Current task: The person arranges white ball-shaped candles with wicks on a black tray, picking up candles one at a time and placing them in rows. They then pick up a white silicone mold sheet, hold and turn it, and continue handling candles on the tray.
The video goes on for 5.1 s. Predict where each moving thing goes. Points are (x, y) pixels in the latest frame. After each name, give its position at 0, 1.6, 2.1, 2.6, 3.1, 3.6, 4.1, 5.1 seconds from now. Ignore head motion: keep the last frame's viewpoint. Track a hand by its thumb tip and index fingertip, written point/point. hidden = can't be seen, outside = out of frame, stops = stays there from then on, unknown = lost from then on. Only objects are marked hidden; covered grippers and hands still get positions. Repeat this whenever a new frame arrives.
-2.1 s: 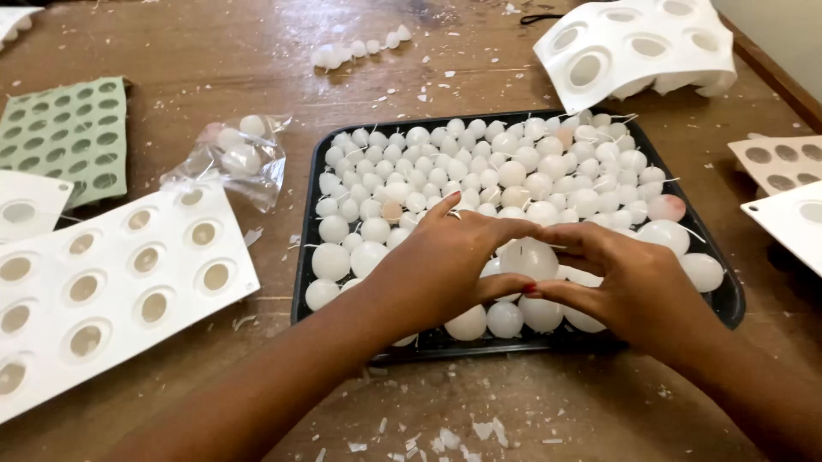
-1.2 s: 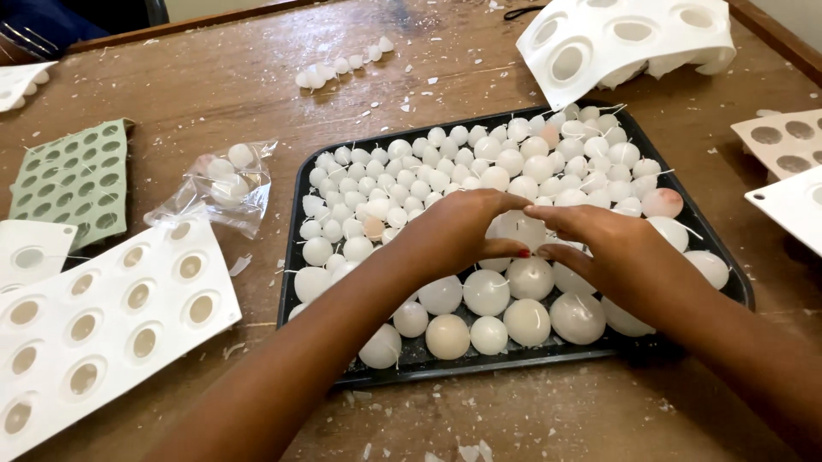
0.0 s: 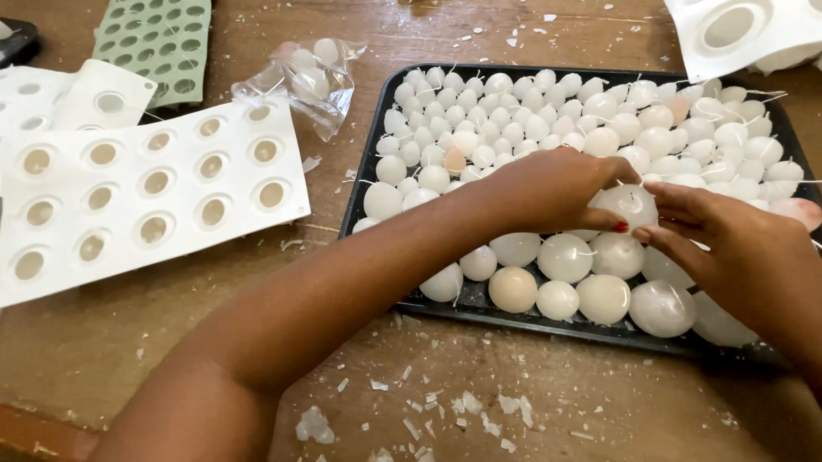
small white egg-shaped candle: hidden outside outside (430, 44) (445, 111) (471, 222) (432, 276) (450, 247)
small cream ball candle: hidden outside (425, 2) (471, 86) (575, 277) (690, 219) (618, 237) hidden
left hand: (619, 232)/(631, 180) (426, 14)/outside (433, 24)/(433, 3) (541, 95)/(530, 107) (592, 254)/(577, 292) (481, 222)/(523, 198) (464, 274)/(462, 290) (428, 235)/(459, 241)

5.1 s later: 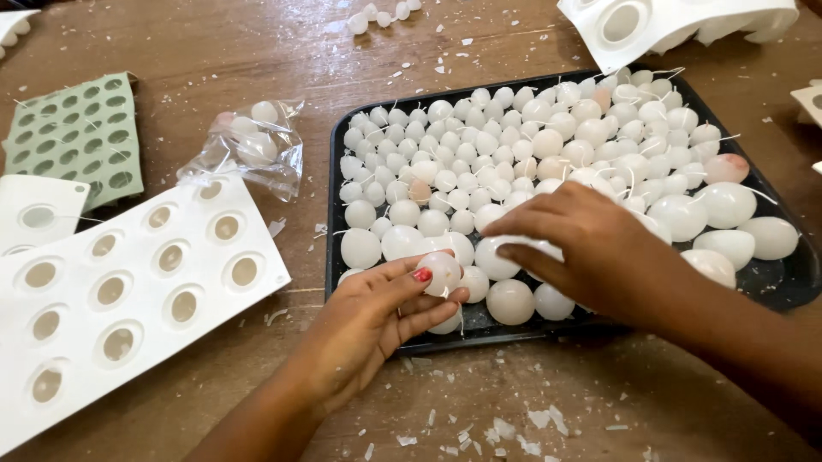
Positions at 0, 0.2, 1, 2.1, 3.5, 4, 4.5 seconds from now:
small white egg-shaped candle: (438, 272) (462, 290) (492, 218) hidden (428, 180) stops
small white candle with wick: (414, 4) (414, 4) (414, 4) (414, 4) hidden outside (485, 1)
left hand: (422, 269)/(449, 267) (436, 281)/(469, 281) (449, 303)/(461, 264) (462, 337)/(472, 281) unknown
right hand: (504, 266)/(489, 232) (482, 323)/(462, 269) (496, 245)/(475, 202) (487, 209)/(466, 177) (395, 34)/(395, 15) (476, 25)/outside (516, 36)/(510, 47)

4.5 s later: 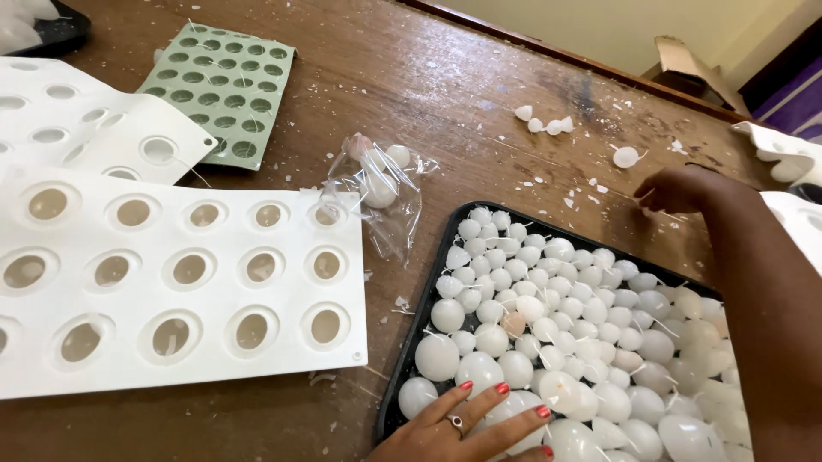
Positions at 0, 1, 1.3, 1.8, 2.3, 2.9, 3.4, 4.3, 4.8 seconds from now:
large white ball candle: hidden hidden hidden (739, 443) (739, 443) (733, 459) (705, 430) (657, 376) (655, 378)
left hand: outside/(549, 448) outside outside (818, 148)/(723, 129) outside outside outside outside outside
right hand: (646, 191)/(634, 196) outside outside outside outside outside/(727, 429) outside/(708, 414) (649, 395)/(650, 342) (638, 393)/(637, 345)

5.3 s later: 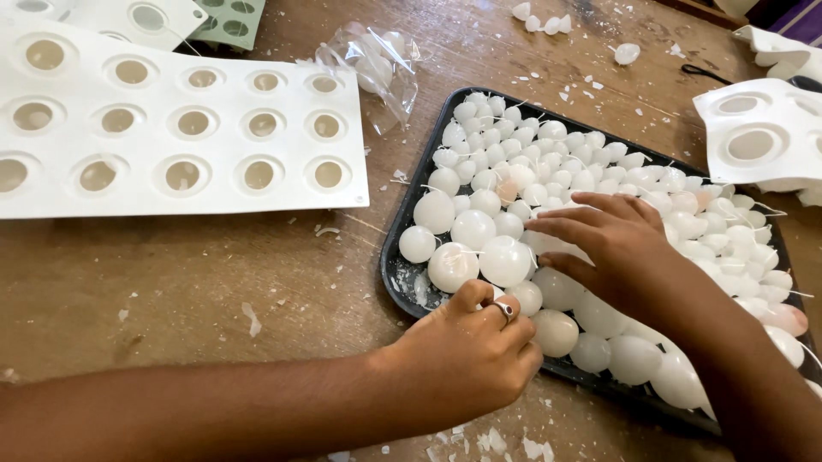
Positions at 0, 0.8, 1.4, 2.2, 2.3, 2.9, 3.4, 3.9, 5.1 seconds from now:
large white ball candle: (552, 237) hidden hidden (629, 223) stops
large white ball candle: (505, 261) (505, 261) (533, 261) (533, 245) (526, 240) (518, 251) (517, 186) (455, 179) (494, 250)
small cream ball candle: (534, 224) (522, 197) stops
left hand: (502, 372)/(506, 356) (494, 373)/(498, 358) (488, 377)/(486, 367) (538, 293)/(552, 222) (523, 277)/(534, 211) (513, 277)/(532, 231) (515, 224)/(523, 161) (456, 203)/(455, 148) (484, 259)/(501, 230)
right hand: (545, 265)/(533, 224) (523, 211)/(512, 176) (534, 296)/(526, 236) (604, 381)/(603, 332) (593, 395)/(589, 348) (602, 432)/(573, 363) (585, 368)/(567, 317) (483, 283)/(465, 254) (508, 329)/(516, 288)

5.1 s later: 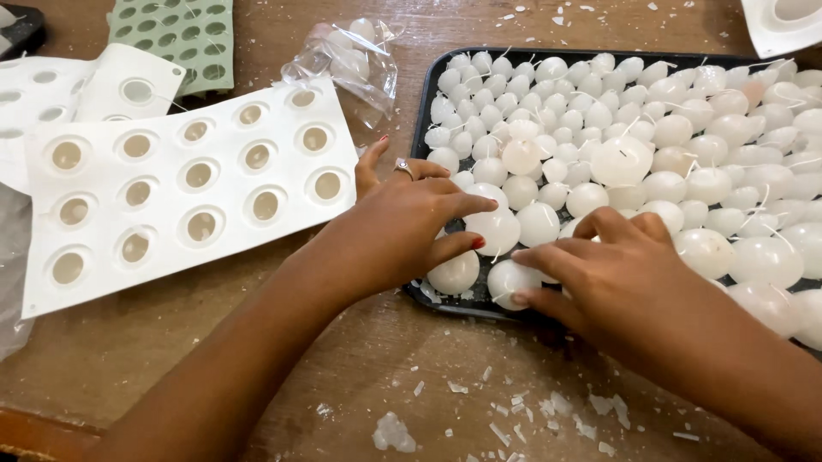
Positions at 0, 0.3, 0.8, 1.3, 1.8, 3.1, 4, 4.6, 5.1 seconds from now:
large white ball candle: (492, 228) (499, 235) (577, 231) (560, 292) (574, 276) (584, 228) (584, 250) (530, 253) (511, 256)
left hand: (477, 243)/(490, 207) (443, 226)/(460, 198) (409, 262)/(470, 249) (391, 230)/(453, 220) (423, 254)/(444, 213) (449, 306)/(464, 252) (510, 325)/(522, 276) (461, 301)/(483, 266) (492, 285)/(489, 254)
right hand: (522, 306)/(524, 262) (552, 254)/(481, 225) (573, 269)/(572, 201) (575, 339)/(555, 254) (588, 323)/(578, 238) (589, 277)/(587, 191) (590, 299)/(587, 212) (535, 296)/(532, 223) (544, 272)/(529, 222)

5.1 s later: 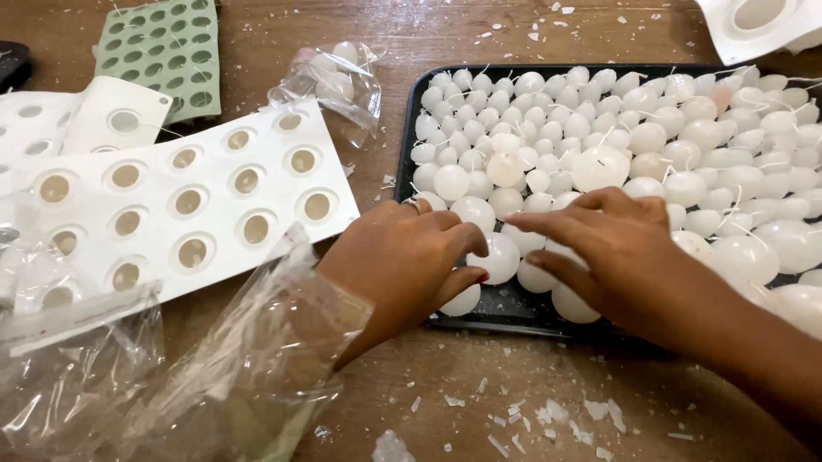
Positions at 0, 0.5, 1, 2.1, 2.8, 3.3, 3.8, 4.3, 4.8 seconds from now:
medium white egg-shaped candle: (521, 235) (521, 235) (521, 235) (521, 235) (522, 220) (542, 207) (557, 206) (518, 232) (518, 235)
left hand: (478, 286)/(473, 256) (492, 279)/(506, 243) (525, 317)/(523, 275) (508, 313)/(504, 263) (491, 308)/(492, 261) (493, 327)/(507, 281) (510, 328)/(504, 275) (507, 326)/(504, 275) (515, 330)/(511, 274)
right hand: (529, 272)/(513, 223) (537, 307)/(530, 276) (594, 319)/(564, 273) (525, 267)/(515, 219) (523, 245)/(523, 194) (538, 230)/(559, 196) (565, 240)/(555, 182) (525, 253)/(504, 218) (576, 269)/(558, 233)

